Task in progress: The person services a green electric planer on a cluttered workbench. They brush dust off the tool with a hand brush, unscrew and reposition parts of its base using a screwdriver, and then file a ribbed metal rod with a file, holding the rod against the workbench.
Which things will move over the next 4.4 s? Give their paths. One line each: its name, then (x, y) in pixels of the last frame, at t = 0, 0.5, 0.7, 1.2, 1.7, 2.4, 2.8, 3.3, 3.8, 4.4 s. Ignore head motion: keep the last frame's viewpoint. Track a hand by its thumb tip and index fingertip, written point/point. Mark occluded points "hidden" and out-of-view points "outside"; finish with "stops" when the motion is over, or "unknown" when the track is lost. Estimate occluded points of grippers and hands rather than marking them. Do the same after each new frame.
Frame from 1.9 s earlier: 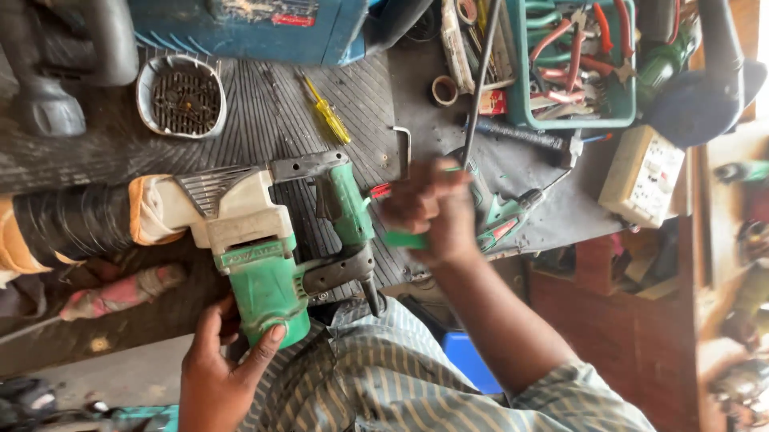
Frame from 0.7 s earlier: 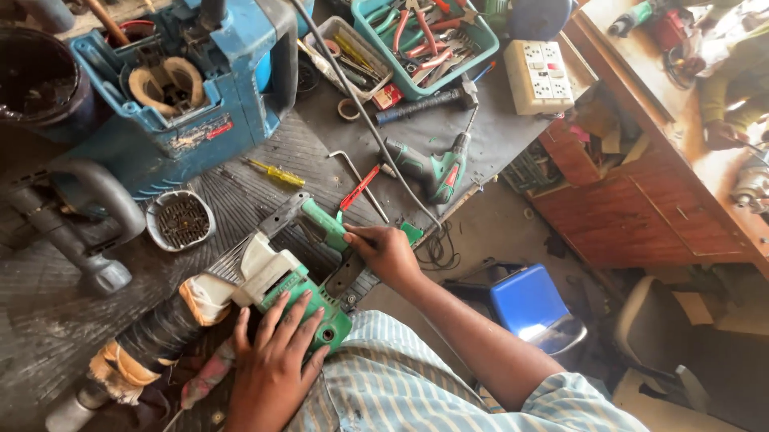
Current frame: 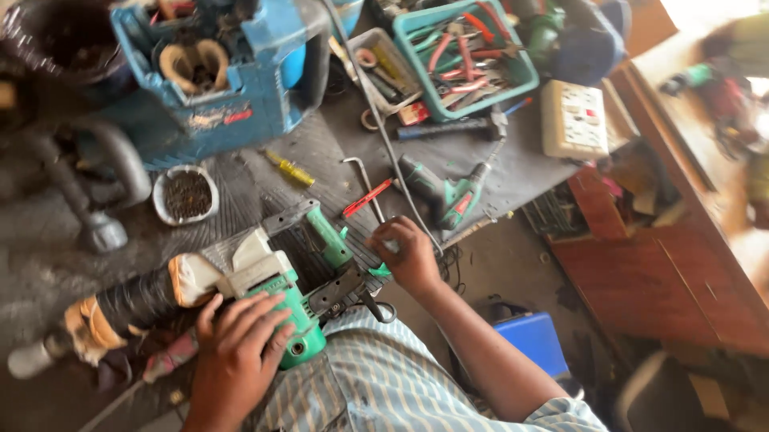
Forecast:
green and grey power tool with taped barrel: (250, 266) (267, 258) stops
long screwdriver with pink wrapped handle: (168, 358) (168, 358) (193, 350) (168, 393) (317, 266) (347, 221) (358, 226) (364, 212) (363, 206) (361, 241)
small green plastic piece: (380, 271) (394, 261) (388, 255) (491, 147) stops
left hand: (288, 328)/(282, 314) (184, 361)/(162, 350) (197, 370)/(171, 355) (236, 351)/(225, 328) (372, 261)/(347, 229) (354, 246)/(359, 235) (349, 246)/(357, 231) (350, 237)/(360, 234) (363, 240)/(358, 236) (353, 237)/(345, 230)
right hand: (372, 243)/(374, 236) (396, 257)/(388, 247) (396, 255)/(392, 248) (507, 165)/(509, 159) (437, 201)/(437, 186) (384, 196)/(367, 206) (386, 209)/(363, 202) (420, 192)/(390, 218) (396, 189)/(370, 219) (370, 212)/(371, 234)

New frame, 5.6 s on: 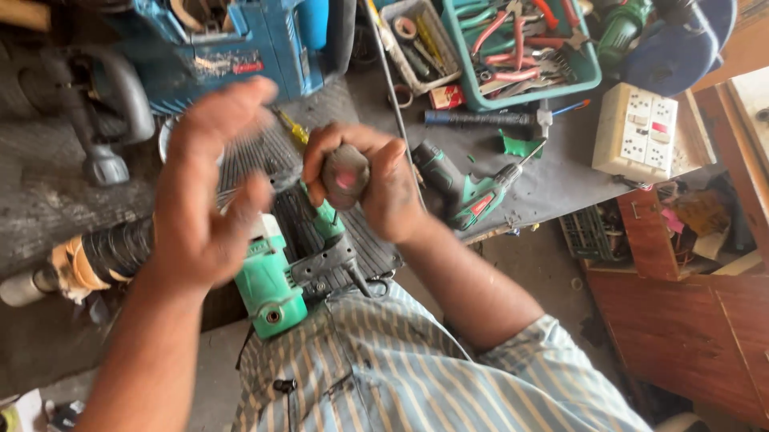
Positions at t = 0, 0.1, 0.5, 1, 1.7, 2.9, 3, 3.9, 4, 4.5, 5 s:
long screwdriver with pink wrapped handle: (345, 176) (350, 171) hidden hidden hidden hidden hidden (343, 175) (339, 188) (325, 194) (275, 172)
left hand: (286, 188)/(284, 134) (322, 221)/(342, 174) (362, 212)/(317, 195) (356, 196)/(323, 180) (328, 212)/(317, 201) (372, 222)/(351, 186) (373, 228)/(378, 179) (379, 237)/(352, 149) (357, 235)/(357, 151) (343, 218)/(344, 203) (335, 213)/(337, 197)
right hand: (402, 159)/(327, 186) (386, 171)/(329, 169) (314, 222)/(322, 191) (299, 191)/(298, 179) (304, 165)/(311, 171) (295, 242)/(306, 171) (307, 223)/(304, 155) (331, 218)/(333, 209) (334, 220)/(332, 214) (335, 227)/(331, 215) (332, 238)/(334, 212)

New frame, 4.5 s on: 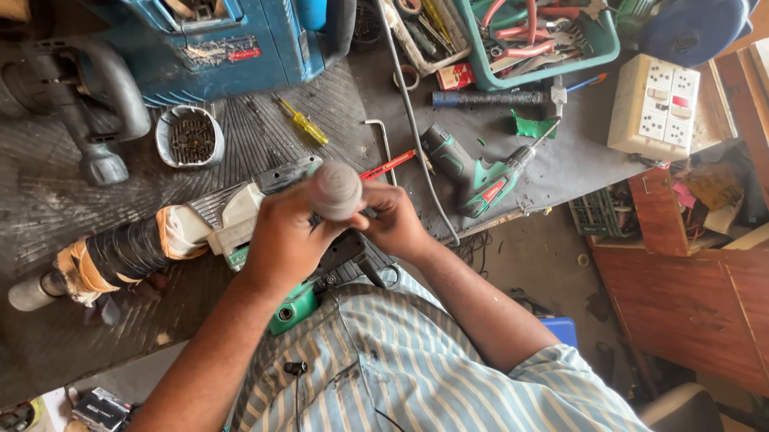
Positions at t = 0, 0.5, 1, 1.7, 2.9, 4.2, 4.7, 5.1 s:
green and grey power tool with taped barrel: (234, 222) (234, 222) (234, 222) (203, 218) (197, 237) (249, 233) (244, 222) (239, 208)
long screwdriver with pink wrapped handle: (336, 192) (280, 174) (238, 174) (149, 309) (140, 302) stops
left hand: (357, 217)/(356, 201) (347, 211)/(349, 194) (319, 208)/(318, 199) (91, 358)/(94, 336) (229, 186)/(233, 160) (268, 205)/(234, 175) (265, 203)/(236, 174) (253, 190)/(232, 168)
right hand: (345, 221)/(341, 209) (343, 233)/(344, 205) (343, 228)/(347, 212) (233, 166)/(234, 155) (243, 196)/(235, 168) (313, 280)/(308, 262) (319, 283)/(308, 263) (288, 209)/(277, 186)

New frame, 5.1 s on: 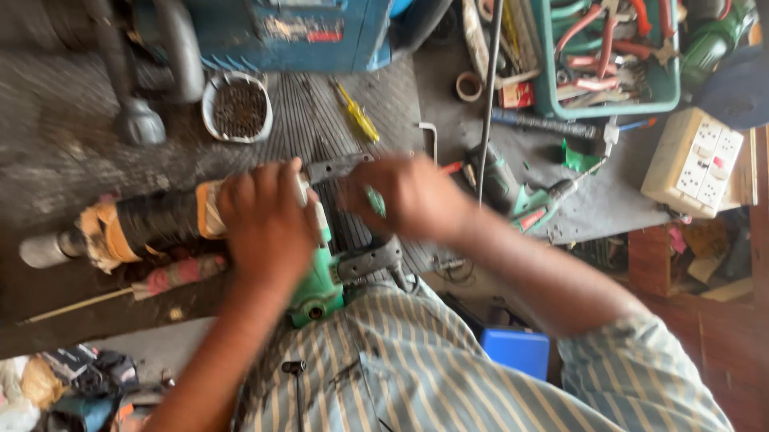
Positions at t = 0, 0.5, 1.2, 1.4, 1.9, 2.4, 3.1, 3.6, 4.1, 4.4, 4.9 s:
green and grey power tool with taped barrel: (310, 216) (294, 214) (297, 216) (297, 216) (298, 210) (296, 215) (280, 222) (243, 254) (249, 254) (261, 260) (259, 256)
long screwdriver with pink wrapped handle: (174, 276) (174, 276) (174, 276) (174, 276) (174, 276) (174, 276) (174, 276) (117, 312) (172, 423) outside (330, 387)
left hand: (308, 187)/(290, 160) (281, 147)/(270, 174) (291, 147)/(273, 172) (285, 143)/(269, 166) (283, 143)/(270, 166) (288, 147)/(273, 165) (167, 319)/(143, 298) (137, 347)/(111, 346) (233, 393)/(204, 384) (292, 378)/(273, 364) (293, 382)/(282, 361)
right hand: (346, 217)/(339, 190) (319, 173)/(314, 160) (360, 269)/(359, 259) (356, 280)/(352, 266) (358, 279)/(345, 252) (370, 272)/(358, 246) (373, 286)/(367, 255) (340, 310)/(333, 294) (360, 312)/(357, 299) (366, 313)/(357, 297) (380, 301)/(347, 282)

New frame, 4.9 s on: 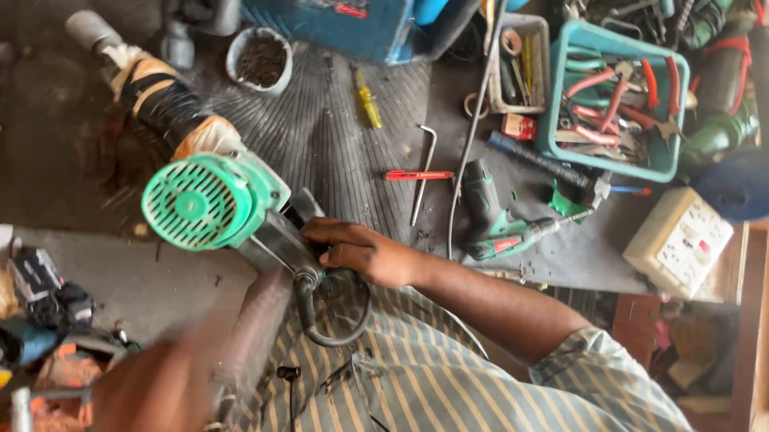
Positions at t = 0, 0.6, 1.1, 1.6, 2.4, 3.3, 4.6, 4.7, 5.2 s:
green and grey power tool with taped barrel: (222, 180) (205, 179) (197, 159) (212, 175) (229, 159) (248, 177) (246, 181) (251, 179) (242, 161)
long screwdriver with pink wrapped handle: (252, 336) (96, 171) (71, 169) stops
left hand: (219, 320)/(215, 298) (50, 192)/(47, 186) (157, 265)/(183, 218) (151, 294)/(164, 280) (220, 228)/(224, 215) (276, 155)/(273, 128) (279, 157)/(283, 129) (279, 154)/(285, 117) (168, 202)/(174, 188)
right hand: (325, 259)/(302, 238) (249, 262)/(285, 251) (195, 284)/(220, 251) (188, 274)/(217, 245) (273, 179)/(291, 140) (303, 146)/(308, 130) (305, 152)/(315, 133) (303, 156)/(311, 130) (307, 246)/(314, 209)

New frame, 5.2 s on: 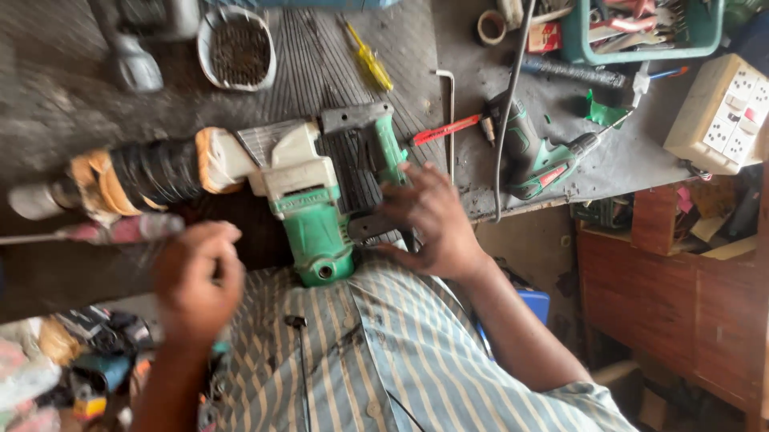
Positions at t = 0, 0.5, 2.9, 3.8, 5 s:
green and grey power tool with taped barrel: (291, 172) (276, 189) hidden (229, 198) (201, 243)
left hand: (234, 239)/(238, 225) (284, 264)/(295, 250) (378, 119)/(368, 102) (382, 194)/(364, 193) (378, 197)/(355, 186)
right hand: (385, 238)/(384, 202) (337, 289)/(335, 245) (619, 423)/(559, 211) unknown

